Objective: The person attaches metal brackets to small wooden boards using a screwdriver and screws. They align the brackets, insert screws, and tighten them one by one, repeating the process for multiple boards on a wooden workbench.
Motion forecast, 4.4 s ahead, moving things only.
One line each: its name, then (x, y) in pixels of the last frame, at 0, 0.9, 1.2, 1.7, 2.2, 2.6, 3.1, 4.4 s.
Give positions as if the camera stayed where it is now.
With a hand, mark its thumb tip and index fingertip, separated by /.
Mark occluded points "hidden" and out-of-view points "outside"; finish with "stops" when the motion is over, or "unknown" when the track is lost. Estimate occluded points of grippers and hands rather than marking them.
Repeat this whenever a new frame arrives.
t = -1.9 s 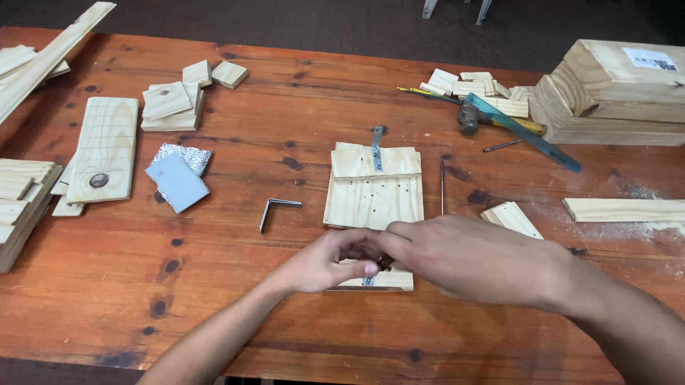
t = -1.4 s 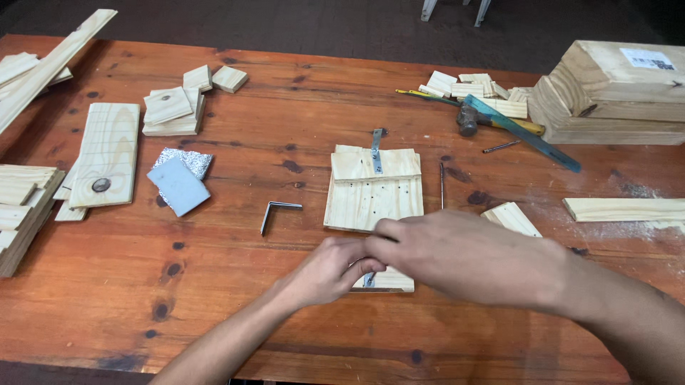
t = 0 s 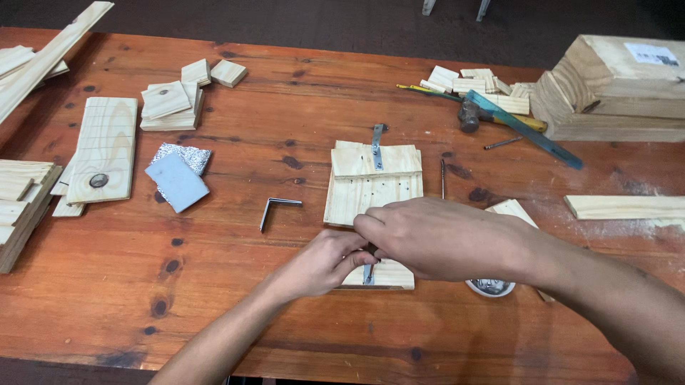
yellow and black screwdriver: (372, 255) (364, 253) (362, 247) (354, 248) (361, 257) (367, 265) (360, 249) (363, 245)
left hand: (373, 256)/(371, 258) (368, 261)/(367, 249) (373, 262)/(361, 264) (373, 259)/(363, 252) (369, 262)/(368, 263) (378, 258)/(360, 265) (369, 251)/(353, 253) (367, 256)/(351, 262)
right hand: (393, 250)/(385, 248) (389, 247)/(368, 240) (356, 254)/(368, 243) (356, 240)/(380, 238) (374, 255)/(361, 246) (364, 249)/(393, 245) (364, 247)/(363, 227) (368, 245)/(369, 234)

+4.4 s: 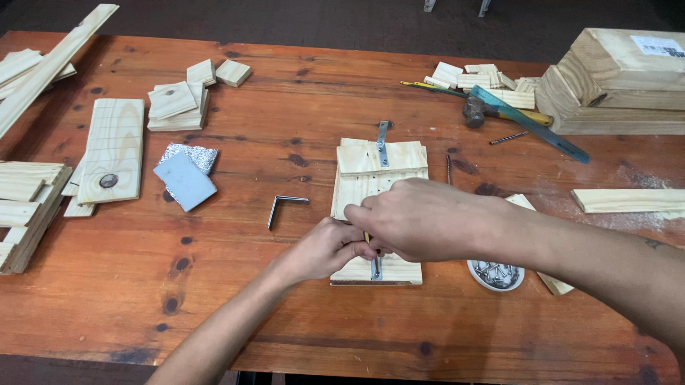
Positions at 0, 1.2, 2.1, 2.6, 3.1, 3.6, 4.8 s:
yellow and black screwdriver: (369, 240) (450, 209) (422, 214) (422, 214) (422, 214) (422, 214) (450, 205)
small metal screw: hidden hidden hidden hidden hidden (411, 268) (377, 254)
left hand: (373, 250)/(358, 257) (369, 249)/(369, 242) (384, 238)/(386, 221) (426, 281)/(426, 281) (411, 275)/(416, 262) (417, 281)/(412, 267) (375, 252)/(377, 251)
right hand: (375, 239)/(376, 228) (456, 217)/(457, 202) (477, 240)/(483, 221) (492, 279)/(493, 272) (490, 273)/(495, 273) (407, 273)/(407, 275) (456, 207)/(460, 188)

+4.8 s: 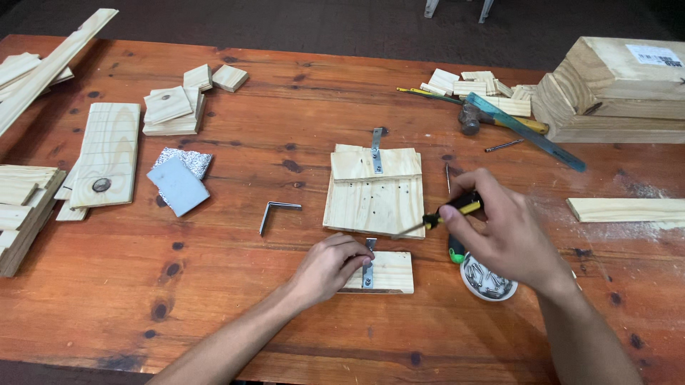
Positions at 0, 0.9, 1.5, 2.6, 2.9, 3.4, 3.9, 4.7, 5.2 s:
yellow and black screwdriver: (441, 215) (400, 223) (396, 228) (379, 227) (380, 219) (380, 230) (375, 232) (374, 236) (370, 220)
left hand: (367, 260)/(369, 259) (365, 259)/(367, 256) (364, 260)/(363, 259) (377, 238)/(369, 239) (382, 247)/(368, 224) (373, 238)/(379, 236) (368, 239)/(364, 240) (373, 249)/(369, 254) (369, 234)/(371, 237)
right hand: (446, 216)/(451, 197) (402, 225)/(401, 207) (403, 232)/(395, 214) (374, 242)/(364, 219) (373, 231)/(370, 212) (395, 234)/(378, 220) (354, 244)/(360, 223) (388, 245)/(363, 232) (354, 231)/(359, 199)

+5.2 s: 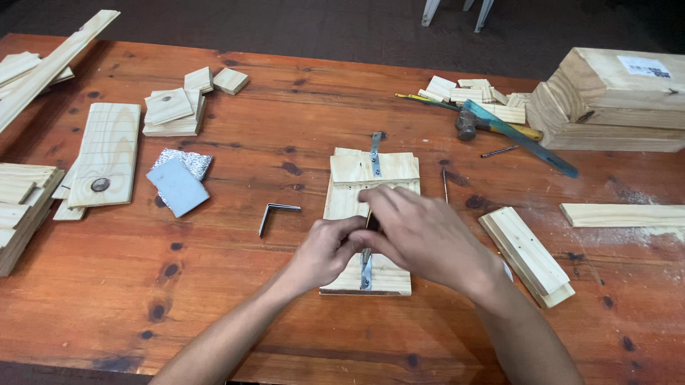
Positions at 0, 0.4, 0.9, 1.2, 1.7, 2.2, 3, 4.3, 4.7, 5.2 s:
yellow and black screwdriver: (370, 222) (360, 224) (366, 245) (365, 239) (363, 228) (357, 234) hidden hidden (347, 257) (352, 247)
left hand: (368, 236)/(370, 239) (371, 248)/(362, 233) (376, 249)/(378, 246) (363, 257)/(354, 250) (360, 250)/(350, 248) (366, 254)/(358, 243) (369, 254)/(367, 247) (359, 254)/(346, 251) (353, 258)/(349, 262) (361, 251)/(351, 243)
right hand: (355, 232)/(359, 202) (341, 230)/(362, 218) (391, 242)/(362, 231) (334, 241)/(344, 229) (350, 242)/(374, 223) (354, 241)/(364, 234) (361, 238)/(370, 230) (347, 235)/(353, 233) (361, 256)/(355, 258) (345, 239)/(357, 226)

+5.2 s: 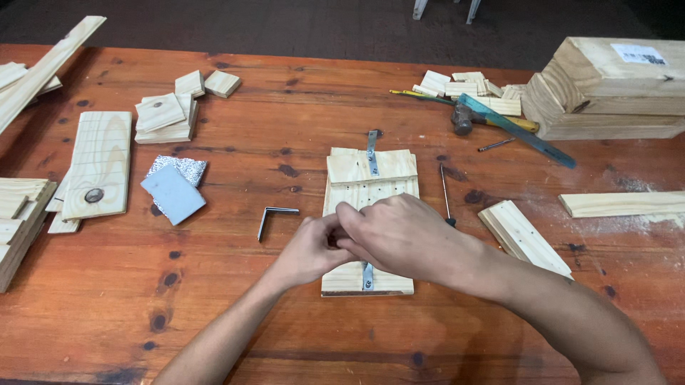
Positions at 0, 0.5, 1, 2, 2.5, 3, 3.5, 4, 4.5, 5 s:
yellow and black screwdriver: (352, 248) (357, 238) (355, 219) (385, 227) (390, 237) (387, 243) (385, 248) (383, 254) (463, 220) (411, 228)
left hand: (361, 251)/(351, 244) (358, 246)/(342, 249) (355, 234)/(347, 241) (377, 237)/(382, 237) (392, 252)/(383, 232) (366, 264)/(364, 257) (373, 262)/(376, 262) (388, 263)/(393, 260) (361, 242)/(357, 231) (356, 305)/(354, 260)
right hand: (345, 241)/(356, 227) (348, 248)/(354, 226) (349, 225)/(361, 204) (390, 235)/(402, 221) (390, 221)/(420, 222) (381, 263)/(374, 249) (396, 270)/(392, 260) (386, 239)/(422, 241) (476, 218)/(484, 226) (422, 245)/(431, 231)

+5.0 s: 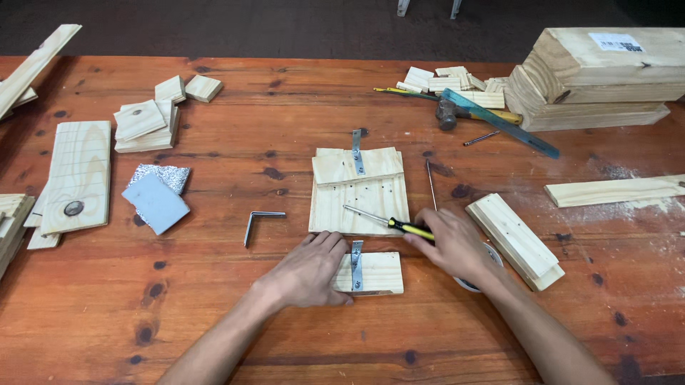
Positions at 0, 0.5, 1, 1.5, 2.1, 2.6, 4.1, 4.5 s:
yellow and black screwdriver: (398, 225) (413, 265) (379, 271) (371, 267) stops
small wooden board with metal bracket: (362, 273) (355, 250) (330, 220) (321, 206) (309, 195) (313, 178) (330, 176) (330, 176)
small metal screw: (356, 267) (349, 244) (327, 216) (323, 197) (316, 188) (320, 174) (335, 171) (335, 171)
left hand: (345, 304)/(341, 259) (340, 283)/(341, 235) (318, 244)/(321, 202) (293, 215)/(294, 184) (286, 187)/(282, 170) (318, 201)/(303, 165) (459, 275)/(457, 269) (486, 265)/(486, 258)
right hand: (409, 240)/(418, 227) (400, 274)/(406, 260) (387, 279)/(394, 265) (353, 236)/(351, 205) (327, 230)/(330, 199) (325, 213)/(334, 188) (512, 282)/(511, 266) (520, 268)/(546, 242)

